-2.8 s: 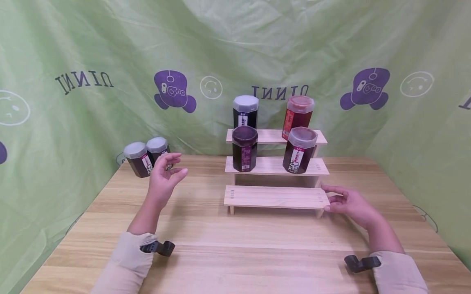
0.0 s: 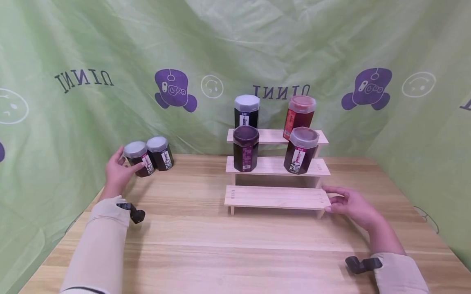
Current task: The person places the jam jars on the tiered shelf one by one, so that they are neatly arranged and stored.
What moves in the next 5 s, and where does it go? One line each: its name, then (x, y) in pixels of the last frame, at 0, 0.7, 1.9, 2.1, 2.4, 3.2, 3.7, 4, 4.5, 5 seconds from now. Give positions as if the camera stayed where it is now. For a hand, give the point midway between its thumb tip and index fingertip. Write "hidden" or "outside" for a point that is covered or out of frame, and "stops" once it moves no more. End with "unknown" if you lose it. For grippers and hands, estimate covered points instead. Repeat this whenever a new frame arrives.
dark jam jar with pale lid and pink-and-white label: (139, 158) (139, 160) (143, 168) (144, 169) (145, 171) (150, 176) (153, 178) (157, 179) (162, 179) (170, 180)
left hand: (130, 154) (133, 155) (137, 162) (139, 164) (140, 165) (145, 169) (149, 172) (151, 173) (157, 175) (164, 175)

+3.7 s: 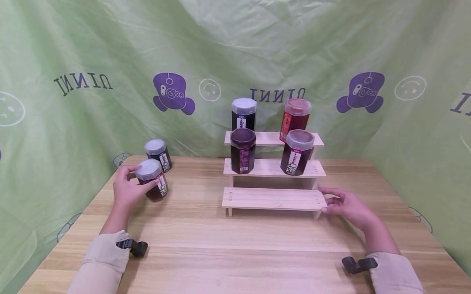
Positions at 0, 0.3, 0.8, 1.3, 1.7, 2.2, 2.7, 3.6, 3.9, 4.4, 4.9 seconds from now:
dark jam jar with pale lid and pink-and-white label: (152, 180) (155, 180) (160, 181) (168, 181) (174, 182) (182, 183) (192, 184) (212, 186) (221, 188) (235, 192) (248, 195)
left hand: (147, 174) (149, 175) (156, 176) (162, 177) (168, 178) (178, 179) (187, 180) (209, 182) (218, 184) (233, 190) (247, 193)

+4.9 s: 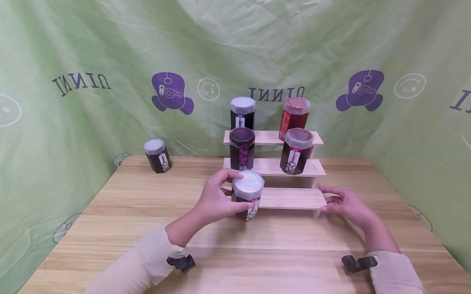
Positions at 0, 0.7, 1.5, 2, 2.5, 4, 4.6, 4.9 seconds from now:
dark jam jar with pale lid and pink-and-white label: (247, 194) (264, 195) (285, 195) (294, 190) (301, 185) stops
left hand: (246, 192) (264, 193) (286, 191) (296, 186) (304, 181) (280, 183) (262, 183) (252, 180)

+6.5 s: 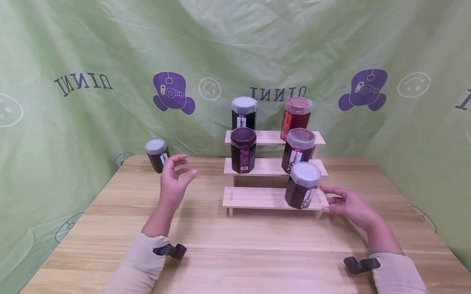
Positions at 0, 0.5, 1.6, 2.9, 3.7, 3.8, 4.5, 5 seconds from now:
dark jam jar with pale lid and purple-and-white label: (158, 155) (158, 155) (158, 155) (159, 155) (161, 160) (161, 160) (163, 165) (165, 169)
left hand: (189, 164) (169, 160) (153, 155) (152, 149) (157, 154) (157, 154) (158, 158) (160, 162)

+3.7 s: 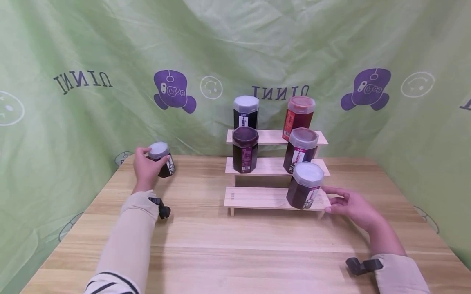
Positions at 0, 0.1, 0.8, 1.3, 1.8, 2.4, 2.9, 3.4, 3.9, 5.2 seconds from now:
dark jam jar with pale lid and purple-and-white label: (162, 159) (162, 160) (164, 164) (166, 168) (168, 172) (173, 174) (177, 176) (181, 176) (186, 176) (203, 180)
left hand: (157, 153) (158, 154) (159, 157) (161, 162) (163, 165) (168, 167) (171, 168) (175, 168) (181, 169) (198, 173)

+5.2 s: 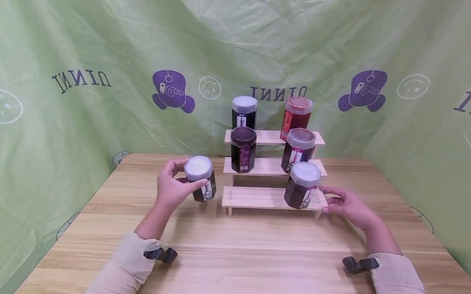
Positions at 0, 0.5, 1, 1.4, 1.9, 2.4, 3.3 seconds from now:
dark jam jar with pale lid and purple-and-white label: (201, 179) (209, 181) (220, 185) (228, 185) (236, 187) (243, 184) (244, 183)
left hand: (196, 172) (204, 175) (217, 178) (225, 178) (233, 180) (241, 176) (241, 174)

